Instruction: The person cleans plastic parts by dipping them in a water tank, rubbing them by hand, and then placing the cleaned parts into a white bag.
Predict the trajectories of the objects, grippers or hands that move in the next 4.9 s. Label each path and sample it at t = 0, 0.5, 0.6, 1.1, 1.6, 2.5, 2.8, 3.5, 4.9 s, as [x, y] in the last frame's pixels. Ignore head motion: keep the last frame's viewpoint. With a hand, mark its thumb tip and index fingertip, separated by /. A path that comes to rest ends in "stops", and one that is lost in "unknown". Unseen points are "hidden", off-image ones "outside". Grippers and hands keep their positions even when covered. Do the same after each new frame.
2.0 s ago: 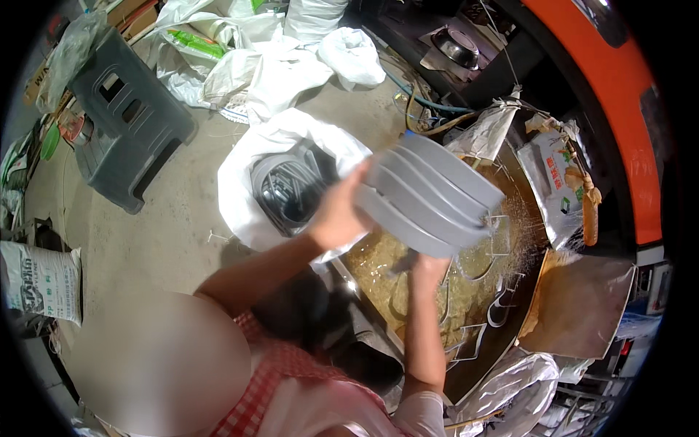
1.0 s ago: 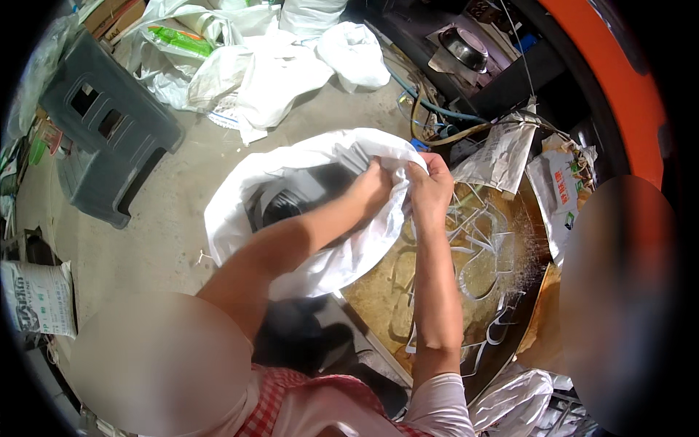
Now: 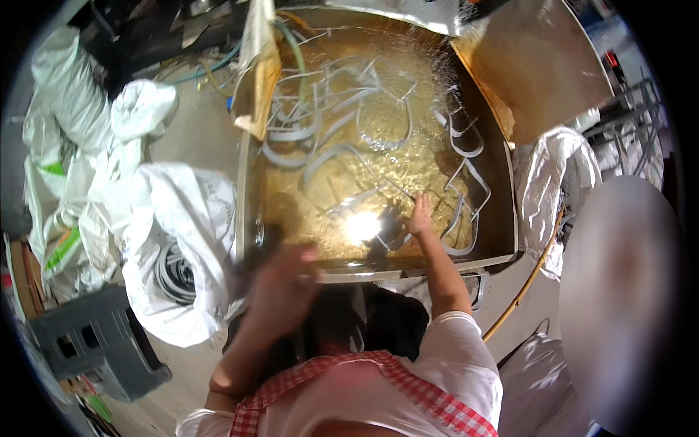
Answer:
bunch of gray curved plastic handles: [341, 175] [339, 206] [340, 204] [350, 192] [344, 196] [340, 223] [337, 227] [324, 243] [325, 190]
gray U-shaped plastic handle: [464, 208] [464, 208] [464, 208] [459, 203] [418, 206] [373, 193] [361, 192] [394, 199] [378, 190]
left hand: [305, 272]/[302, 252] [360, 261]/[357, 242] [360, 256]/[357, 243] [362, 240]/[356, 237] [363, 236]/[359, 233] [360, 262]/[358, 244] [355, 265]/[358, 250] [345, 268]/[349, 254] [319, 191]/[329, 187]
right hand: [402, 215]/[417, 196] [386, 201]/[389, 198] [408, 196]/[415, 192] [441, 221]/[443, 225] [385, 217]/[392, 206] [380, 200]/[368, 208] [391, 185]/[369, 192] [386, 177]/[387, 178] [371, 217]/[361, 216]

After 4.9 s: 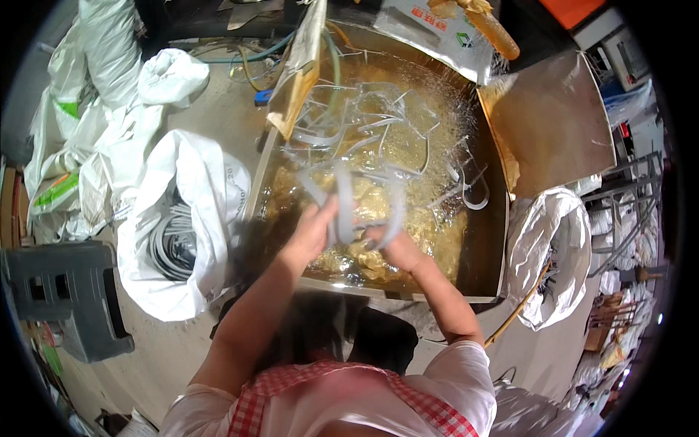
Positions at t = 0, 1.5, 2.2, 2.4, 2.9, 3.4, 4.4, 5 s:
bunch of gray curved plastic handles: [341, 202] [355, 164] [352, 205] [332, 218] [310, 213] stops
gray U-shaped plastic handle: [470, 184] [470, 184] [470, 184] [470, 184] [471, 192] [460, 207] [428, 218] [406, 207]
left hand: [339, 201]/[347, 200] [334, 208]/[327, 191] [330, 224]/[327, 198] [327, 236]/[333, 218] [340, 269]/[344, 242] [342, 288]/[349, 261] [357, 287]/[364, 258] [341, 283]/[347, 266]
right hand: [377, 237]/[367, 234] [421, 197]/[390, 189] [501, 244]/[500, 243] [563, 259]/[585, 254] [451, 209]/[468, 199] [442, 204]/[444, 204] [389, 209]/[411, 207] [330, 158]/[321, 138]

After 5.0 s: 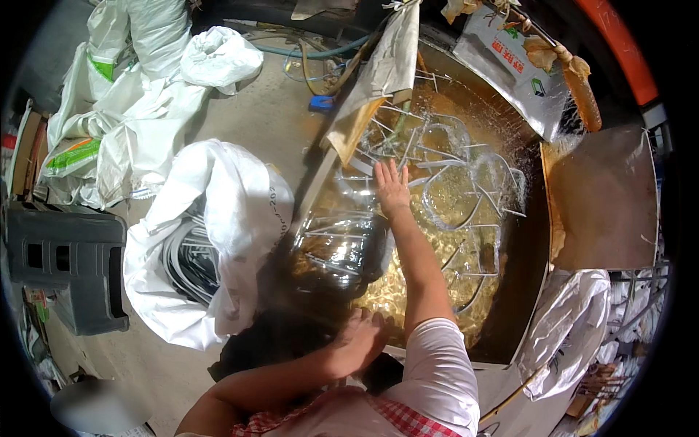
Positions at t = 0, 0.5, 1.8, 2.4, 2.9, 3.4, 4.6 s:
gray curved plastic handles with sprue: [377, 162] [396, 189] [472, 265] [488, 264] [395, 263] [426, 250] [373, 232]
left hand: [372, 338]/[383, 321] [388, 326]/[396, 304] [398, 275]/[406, 243] [438, 305]/[445, 294] [418, 273]/[423, 290] [433, 293]/[435, 290] [392, 277]/[387, 257]
right hand: [384, 191]/[379, 166] [419, 217]/[421, 206] [535, 287]/[523, 285] [530, 285]/[517, 285] [553, 297]/[540, 298] [452, 294]/[470, 279] [379, 298]/[390, 291]

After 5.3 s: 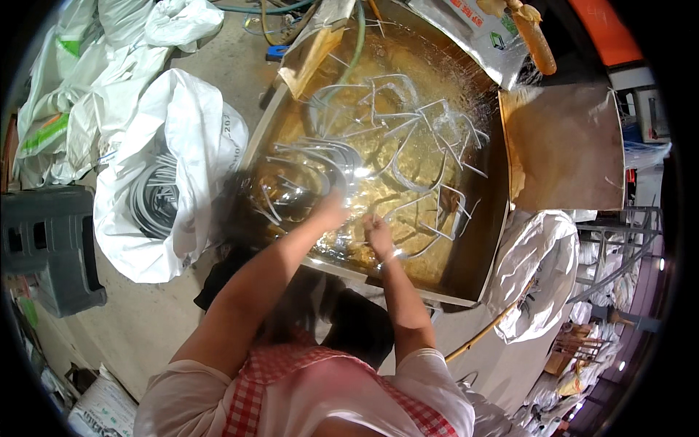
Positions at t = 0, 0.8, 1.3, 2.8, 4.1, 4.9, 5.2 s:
bunch of gray curved plastic handles: [297, 188] [297, 188] [297, 188] [297, 188] [291, 196] [285, 181] [304, 190]
gray curved plastic handles with sprue: [325, 164] [327, 164] [327, 164] [327, 164] [332, 171] [369, 157] hidden
left hand: [351, 210]/[339, 181] [353, 264]/[353, 262] [354, 265]/[363, 238] [342, 269]/[351, 249] [309, 238]/[305, 220] [317, 178]/[321, 183] [309, 168]/[327, 172]
right hand: [364, 218]/[364, 217] [346, 120]/[349, 112] [414, 185]/[413, 178] [518, 252]/[531, 250] [335, 186]/[329, 185] [373, 184]/[375, 178] [307, 232]/[337, 186]

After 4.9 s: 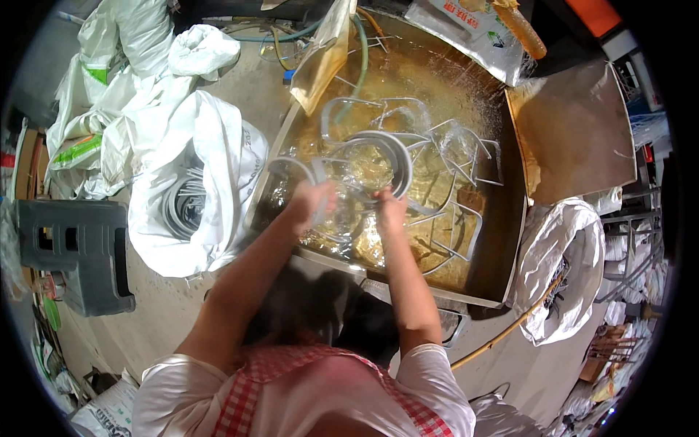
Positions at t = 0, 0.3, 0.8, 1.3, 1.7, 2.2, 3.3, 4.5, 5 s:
bunch of gray curved plastic handles: [300, 186] [316, 191] [312, 184] [314, 186] [336, 189] [361, 227] [409, 188] [231, 152] [237, 152]
left hand: [330, 183]/[335, 188] [320, 172]/[337, 176] [313, 162]/[332, 162] [334, 171]/[345, 173] [362, 208]/[374, 197] [333, 262]/[375, 239] [370, 213]/[349, 134] [219, 166]/[209, 169] [228, 163]/[218, 179]
right hand: [385, 189]/[387, 184] [322, 231]/[347, 188] [376, 220]/[384, 219] [375, 202]/[390, 189] [400, 203]/[407, 174] [369, 206]/[365, 187] [411, 220]/[415, 210] [232, 128]/[226, 114] [237, 161]/[238, 142]

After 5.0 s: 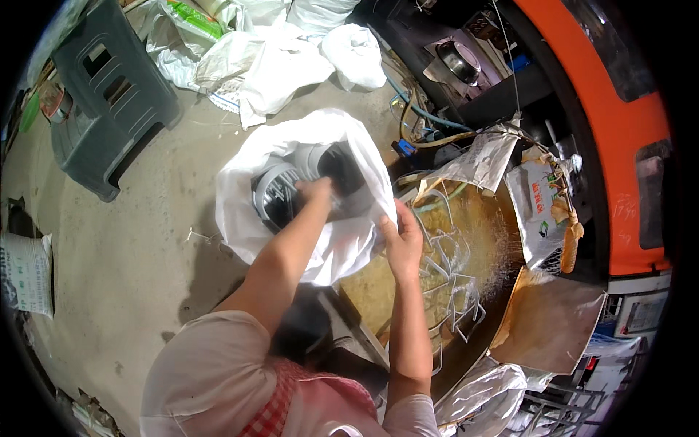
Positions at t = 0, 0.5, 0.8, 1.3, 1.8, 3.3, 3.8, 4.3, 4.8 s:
long wooden stick: [459, 422] [459, 422] [459, 422] [459, 422] [459, 422] [459, 422] [459, 422] [459, 422] outside
left hand: [327, 181]/[301, 181] [313, 218]/[327, 189] [295, 181]/[302, 143] [265, 122]/[253, 117] [400, 243]/[404, 226] [407, 305]/[404, 301] [407, 306]/[406, 303] [396, 296]/[396, 290] [381, 324]/[387, 313]
right hand: [384, 218]/[391, 202] [377, 216]/[382, 203] [362, 239]/[399, 227] [365, 233]/[374, 223] [385, 271]/[373, 269] [393, 298]/[392, 289] [395, 301]/[394, 294] [407, 425]/[424, 433] outside

